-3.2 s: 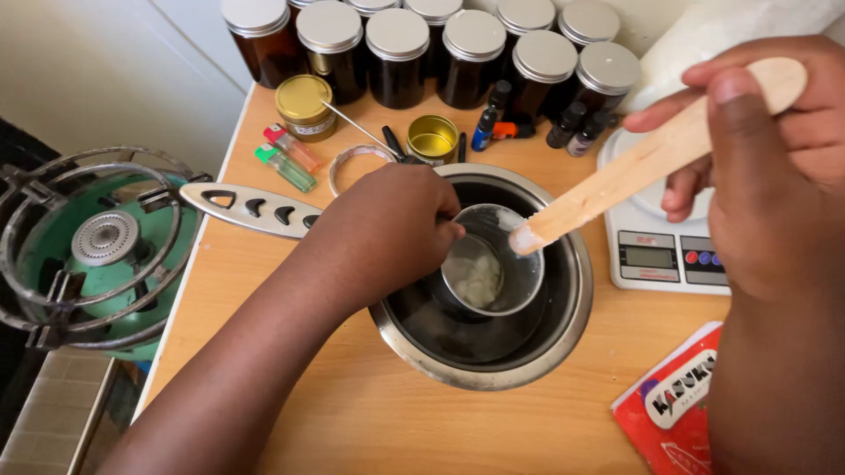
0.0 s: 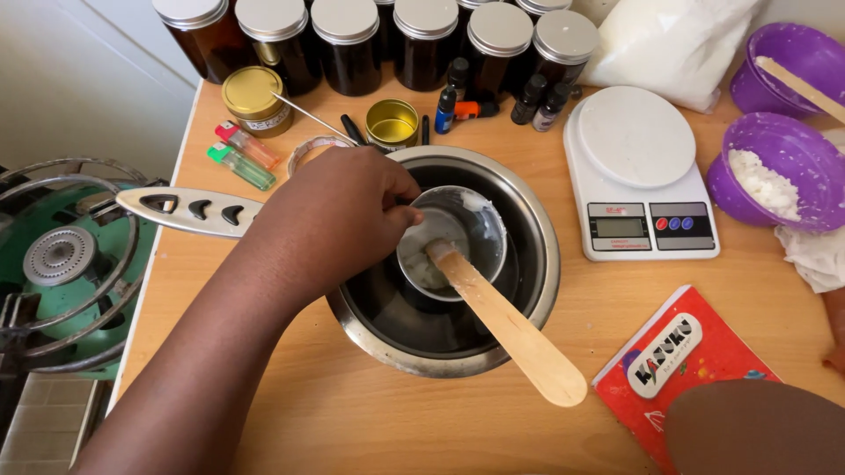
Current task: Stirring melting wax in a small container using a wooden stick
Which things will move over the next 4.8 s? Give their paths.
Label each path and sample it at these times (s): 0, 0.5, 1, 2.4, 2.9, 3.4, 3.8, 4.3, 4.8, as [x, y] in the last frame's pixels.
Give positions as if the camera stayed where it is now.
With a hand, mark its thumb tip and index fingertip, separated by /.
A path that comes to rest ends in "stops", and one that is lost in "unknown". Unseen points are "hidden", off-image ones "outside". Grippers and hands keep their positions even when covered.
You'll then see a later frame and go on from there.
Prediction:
wooden stirring stick: [506, 323] [506, 323] [506, 323] [509, 302] [493, 210] [603, 159] [594, 161] [609, 162] [611, 145]
small metal cup of wax: [452, 243] [450, 241] [450, 245] [457, 239] [460, 239] [463, 231] [459, 224] [460, 225] [461, 233]
left hand: [411, 217]/[394, 233] [410, 216]/[393, 231] [410, 217]/[398, 231] [415, 218]/[378, 230] [420, 217]/[397, 232] [422, 214]/[376, 220] [422, 205]/[381, 224] [423, 206]/[392, 227] [422, 212]/[376, 221]

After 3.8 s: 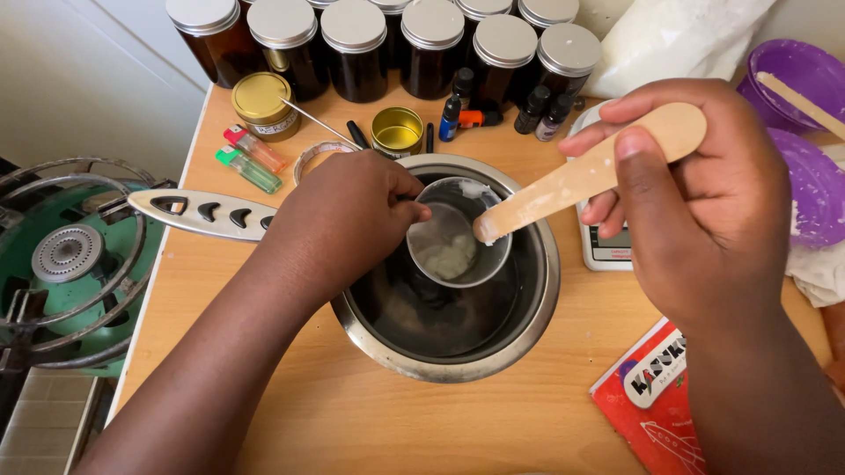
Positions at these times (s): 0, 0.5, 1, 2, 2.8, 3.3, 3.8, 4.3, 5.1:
wooden stirring stick: [590, 174] [605, 175] [607, 159] [615, 167] [576, 184] [509, 240] [509, 208] [524, 218] [493, 247]
small metal cup of wax: [458, 232] [459, 233] [459, 241] [458, 244] [461, 249] [460, 247] [457, 246] [456, 251] [455, 259]
left hand: [422, 212]/[381, 230] [423, 214]/[392, 233] [422, 219]/[377, 227] [417, 219]/[385, 236] [422, 222]/[386, 235] [422, 221]/[399, 231] [420, 220]/[404, 231] [420, 224]/[401, 237] [421, 229]/[425, 225]
right hand: [630, 128]/[619, 124] [647, 129]/[641, 131] [664, 107]/[658, 107] [669, 118]/[663, 120] [624, 148]/[610, 139] [523, 233]/[499, 234] [545, 204]/[503, 188] [546, 203]/[513, 206] [509, 228]/[478, 232]

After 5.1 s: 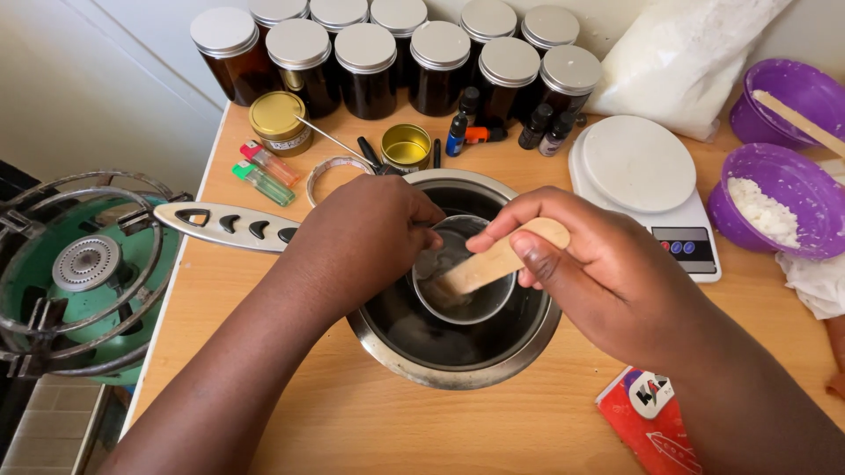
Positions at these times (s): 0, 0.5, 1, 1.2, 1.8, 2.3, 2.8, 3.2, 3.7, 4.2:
wooden stirring stick: [502, 257] [511, 247] [591, 186] [611, 178] [670, 157] [597, 203] [576, 199] [575, 189] [586, 184] [622, 168]
left hand: [431, 240]/[435, 236] [430, 242]/[429, 247] [428, 242]/[423, 251] [428, 240]/[415, 248] [426, 241]/[430, 238] [430, 238]/[414, 249] [428, 239]/[414, 251] [428, 237]/[424, 251] [428, 237]/[434, 226] [427, 238]/[417, 244]
right hand: [518, 240]/[488, 243] [527, 221]/[507, 217] [631, 120]/[625, 139] [664, 105]/[649, 125] [753, 77]/[724, 102] [676, 164]/[639, 168] [632, 160]/[603, 146] [627, 149]/[603, 142] [630, 141]/[617, 139] [680, 117]/[670, 121]

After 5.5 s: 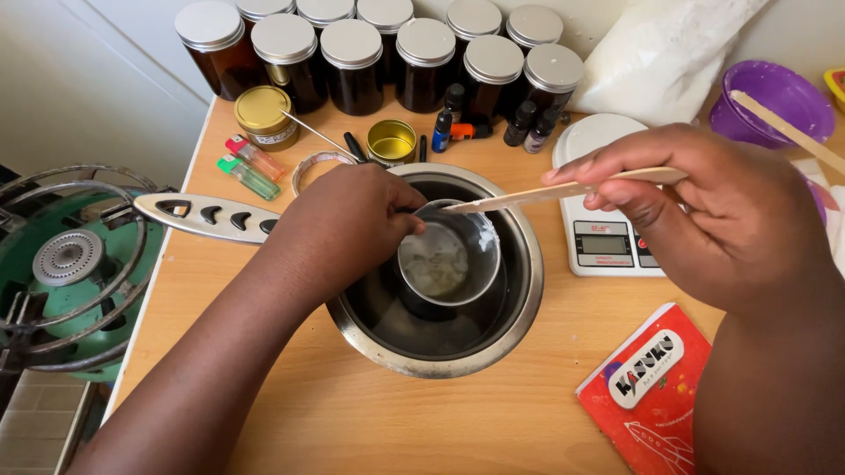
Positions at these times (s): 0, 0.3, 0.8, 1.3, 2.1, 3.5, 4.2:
wooden stirring stick: [565, 190] [573, 197] [537, 209] [541, 214] [550, 173] [522, 187] [608, 143]
left hand: [413, 226]/[408, 236] [413, 220]/[385, 233] [413, 220]/[397, 235] [413, 220]/[386, 234] [401, 222]/[392, 234] [409, 221]/[393, 232] [407, 217]/[388, 226]
right hand: [606, 180]/[587, 172] [613, 187]/[592, 171] [578, 221]/[547, 201] [590, 218]/[554, 207] [597, 117]/[585, 122] [556, 150]/[551, 144] [663, 97]/[670, 92]

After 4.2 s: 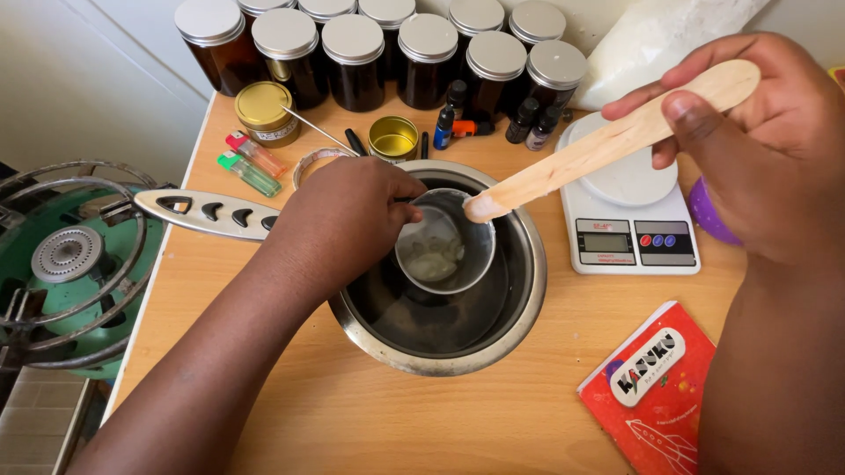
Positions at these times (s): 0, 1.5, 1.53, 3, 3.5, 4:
wooden stirring stick: [613, 141] [637, 136] [632, 140] [493, 234] [490, 237] [514, 221]
right hand: [669, 94]/[676, 89] [713, 92]/[723, 77] [705, 103]/[717, 89] [511, 226]/[488, 206] [502, 224]/[477, 224] [520, 216]/[503, 210]

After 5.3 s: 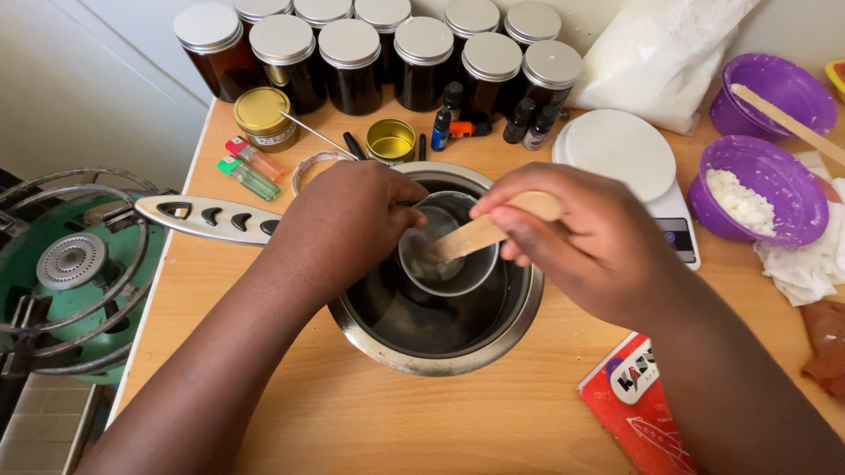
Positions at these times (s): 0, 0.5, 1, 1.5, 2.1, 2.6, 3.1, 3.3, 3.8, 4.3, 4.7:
wooden stirring stick: [494, 227] [522, 182] [619, 137] [531, 191] [572, 156] [638, 129] [589, 157] [570, 171] [565, 195] [538, 218] [542, 224]
left hand: [413, 219]/[401, 226] [410, 220]/[412, 220] [405, 220]/[382, 227] [406, 216]/[379, 226] [407, 217]/[381, 222] stops
right hand: [503, 224]/[482, 211] [547, 148]/[539, 152] [667, 78]/[669, 88] [572, 158]/[550, 149] [615, 116]/[613, 112] [698, 75]/[696, 78] [641, 132]/[640, 110] [596, 178]/[619, 143] [567, 204]/[605, 182] [512, 244]/[549, 223] [526, 221]/[555, 208]

